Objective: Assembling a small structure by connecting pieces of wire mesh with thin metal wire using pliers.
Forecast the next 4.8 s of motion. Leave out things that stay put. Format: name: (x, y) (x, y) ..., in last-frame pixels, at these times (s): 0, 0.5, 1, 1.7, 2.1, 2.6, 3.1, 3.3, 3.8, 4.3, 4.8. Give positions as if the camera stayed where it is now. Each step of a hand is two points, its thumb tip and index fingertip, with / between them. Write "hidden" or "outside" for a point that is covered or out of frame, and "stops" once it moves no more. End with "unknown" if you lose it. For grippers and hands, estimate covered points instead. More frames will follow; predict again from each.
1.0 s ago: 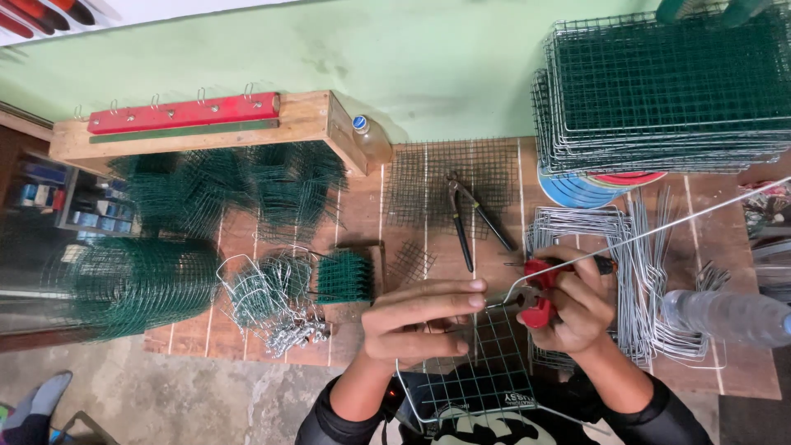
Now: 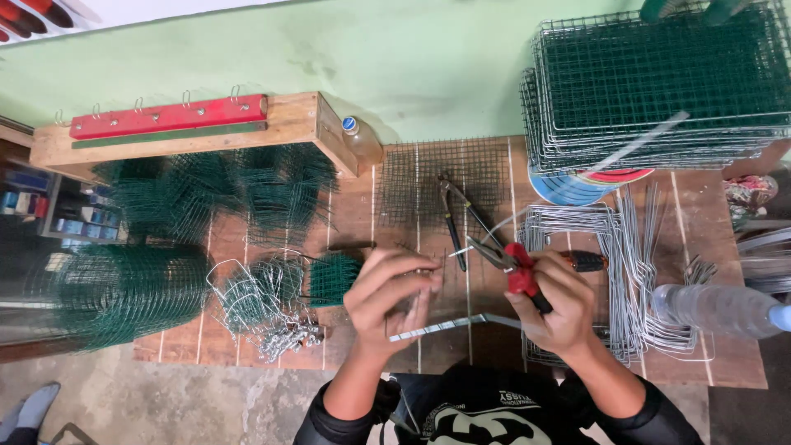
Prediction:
red-handled long-nose pliers: (515, 265) (511, 240) (507, 259) (495, 278) (500, 277) (501, 277) (500, 279) (497, 282) (497, 283) (497, 281) (503, 286)
bent wire frame with green mesh piece: (451, 303) (415, 227) (407, 220) (416, 217) (419, 220) (421, 219) (423, 218) (425, 218) (423, 222) (421, 219) (456, 244)
left hand: (433, 282)/(432, 278) (408, 241)/(421, 230) (405, 244)/(337, 213) (430, 267)/(411, 220) (432, 270)/(413, 220) (432, 264)/(414, 217) (434, 266)/(416, 218) (431, 264)/(417, 220) (429, 262)/(419, 225) (429, 261)/(418, 223) (435, 267)/(446, 248)
right hand: (505, 289)/(520, 279) (489, 273)/(507, 281) (496, 287)/(498, 279) (493, 309)/(499, 285) (496, 304)/(504, 288) (496, 301)/(507, 285) (497, 305)/(508, 289) (498, 309)/(504, 296) (499, 312)/(500, 296) (499, 309)/(502, 295) (501, 311)/(508, 300)

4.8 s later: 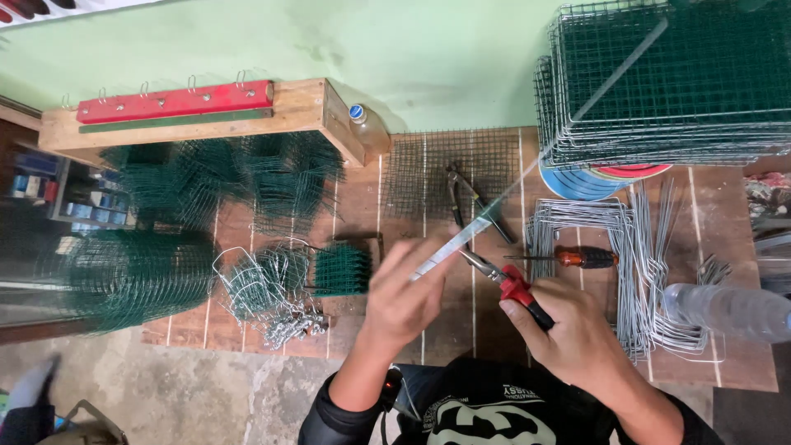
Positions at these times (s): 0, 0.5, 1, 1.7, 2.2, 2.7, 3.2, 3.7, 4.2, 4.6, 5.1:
red-handled long-nose pliers: (509, 281) (511, 278) (512, 282) (509, 279) (508, 276) (513, 283) (518, 291) (519, 292) (586, 226) (556, 193) (537, 205)
bent wire frame with green mesh piece: (463, 237) (452, 223) (467, 235) (448, 222) (441, 218) (470, 239) (482, 261) (477, 250) (444, 205) (466, 221) (458, 242)
left hand: (442, 260)/(453, 241) (452, 284)/(439, 220) (456, 297)/(451, 224) (451, 267)/(442, 225) (447, 259)/(433, 216) (452, 294)/(455, 222) (458, 314)/(475, 244) (460, 301)/(473, 239) (453, 250)/(436, 201) (474, 262)/(439, 200) (437, 223)/(437, 223)
right hand: (506, 306)/(514, 295) (505, 296)/(520, 282) (494, 302)/(517, 280) (501, 308)/(516, 289) (501, 302)/(515, 290) (501, 300)/(521, 282) (507, 296)/(527, 280) (506, 304)/(527, 285) (551, 255)/(546, 244) (501, 227)/(534, 245) (491, 239)/(515, 249)

